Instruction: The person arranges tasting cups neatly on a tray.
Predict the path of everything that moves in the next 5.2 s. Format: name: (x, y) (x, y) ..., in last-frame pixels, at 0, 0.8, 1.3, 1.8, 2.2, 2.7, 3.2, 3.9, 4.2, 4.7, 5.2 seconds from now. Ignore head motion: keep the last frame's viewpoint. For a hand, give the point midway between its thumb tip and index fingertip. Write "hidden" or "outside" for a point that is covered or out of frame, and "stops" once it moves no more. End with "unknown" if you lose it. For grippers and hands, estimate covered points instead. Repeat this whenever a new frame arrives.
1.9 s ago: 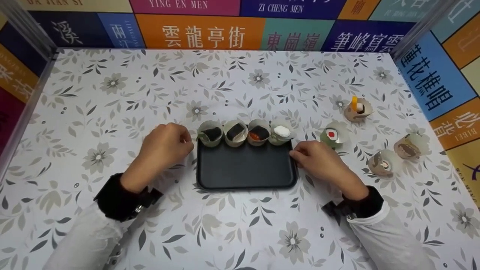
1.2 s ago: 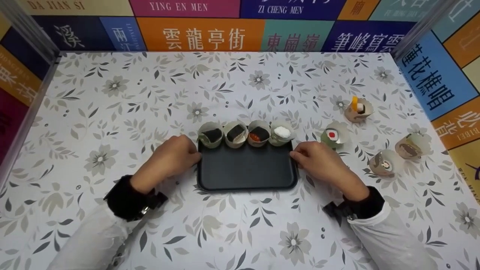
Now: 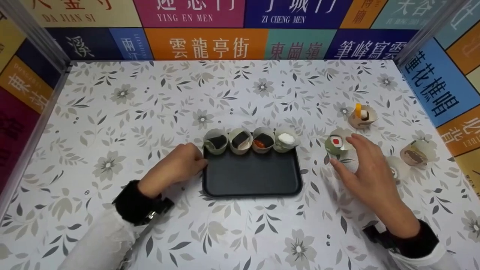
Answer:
paper cup with multicolor-centered sushi roll: (395, 170) (395, 170) (391, 170) (390, 169) (390, 169) (390, 165) (371, 159) (324, 150) (297, 152) (262, 154) (234, 161)
right hand: (344, 147) (396, 158) (396, 161) (391, 162) (392, 163) (390, 159) (370, 153) (322, 146) (296, 148) (261, 153) (236, 159)

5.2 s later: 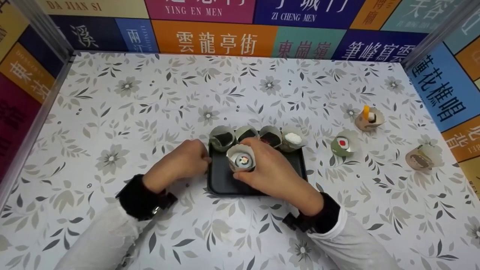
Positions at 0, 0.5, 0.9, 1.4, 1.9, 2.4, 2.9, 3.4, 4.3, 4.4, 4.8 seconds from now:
paper cup with multicolor-centered sushi roll: (241, 159) (222, 169) stops
right hand: (242, 157) (227, 168) (225, 168) (222, 165) (235, 156) (292, 145) (337, 140) (353, 134) (344, 139) stops

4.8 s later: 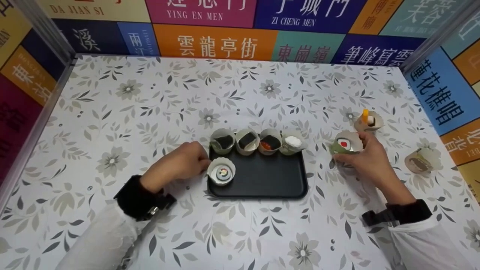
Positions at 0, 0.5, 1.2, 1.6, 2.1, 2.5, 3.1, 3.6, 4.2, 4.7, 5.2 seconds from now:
green cup with red-centered sushi roll: (347, 145) (342, 143) (319, 151) (310, 154) (289, 158) (271, 164) (251, 170) stops
right hand: (346, 142) (342, 142) (320, 150) (310, 153) (289, 158) (271, 163) (254, 168) (252, 170) (264, 166) (305, 155) (349, 150)

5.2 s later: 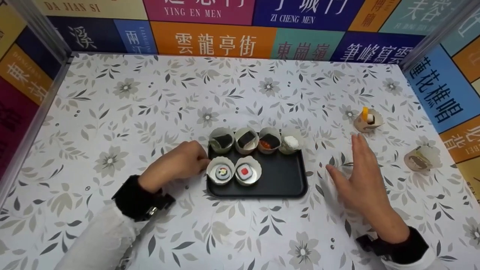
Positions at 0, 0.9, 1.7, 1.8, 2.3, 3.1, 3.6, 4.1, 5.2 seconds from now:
brown cup with olive-yellow sushi: (422, 157) (422, 157) (422, 156) (422, 156) (422, 155) (406, 149) (391, 148) (371, 150) (313, 161)
right hand: (348, 148) (435, 146) (426, 152) (426, 153) (425, 152) (403, 144) (385, 144) (367, 146) (311, 157)

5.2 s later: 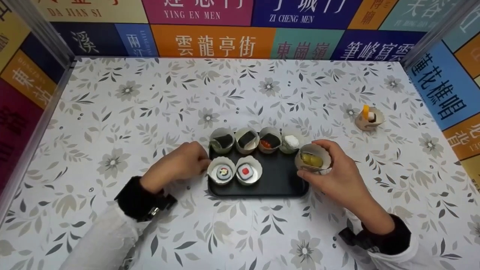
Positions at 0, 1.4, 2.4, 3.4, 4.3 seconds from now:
brown cup with olive-yellow sushi: (313, 160) (275, 173) stops
right hand: (311, 156) (276, 170) (279, 169) (356, 131) (378, 110)

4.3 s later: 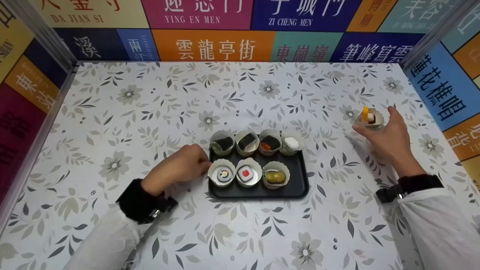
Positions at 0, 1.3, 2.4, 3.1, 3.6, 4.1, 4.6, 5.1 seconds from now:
brown cup with orange-topped sushi: (368, 119) (370, 120) (341, 140) (316, 162) (306, 170) (302, 172) (301, 172) (299, 176)
right hand: (377, 112) (370, 116) (340, 136) (312, 159) (305, 168) (300, 170) (298, 170) (296, 174)

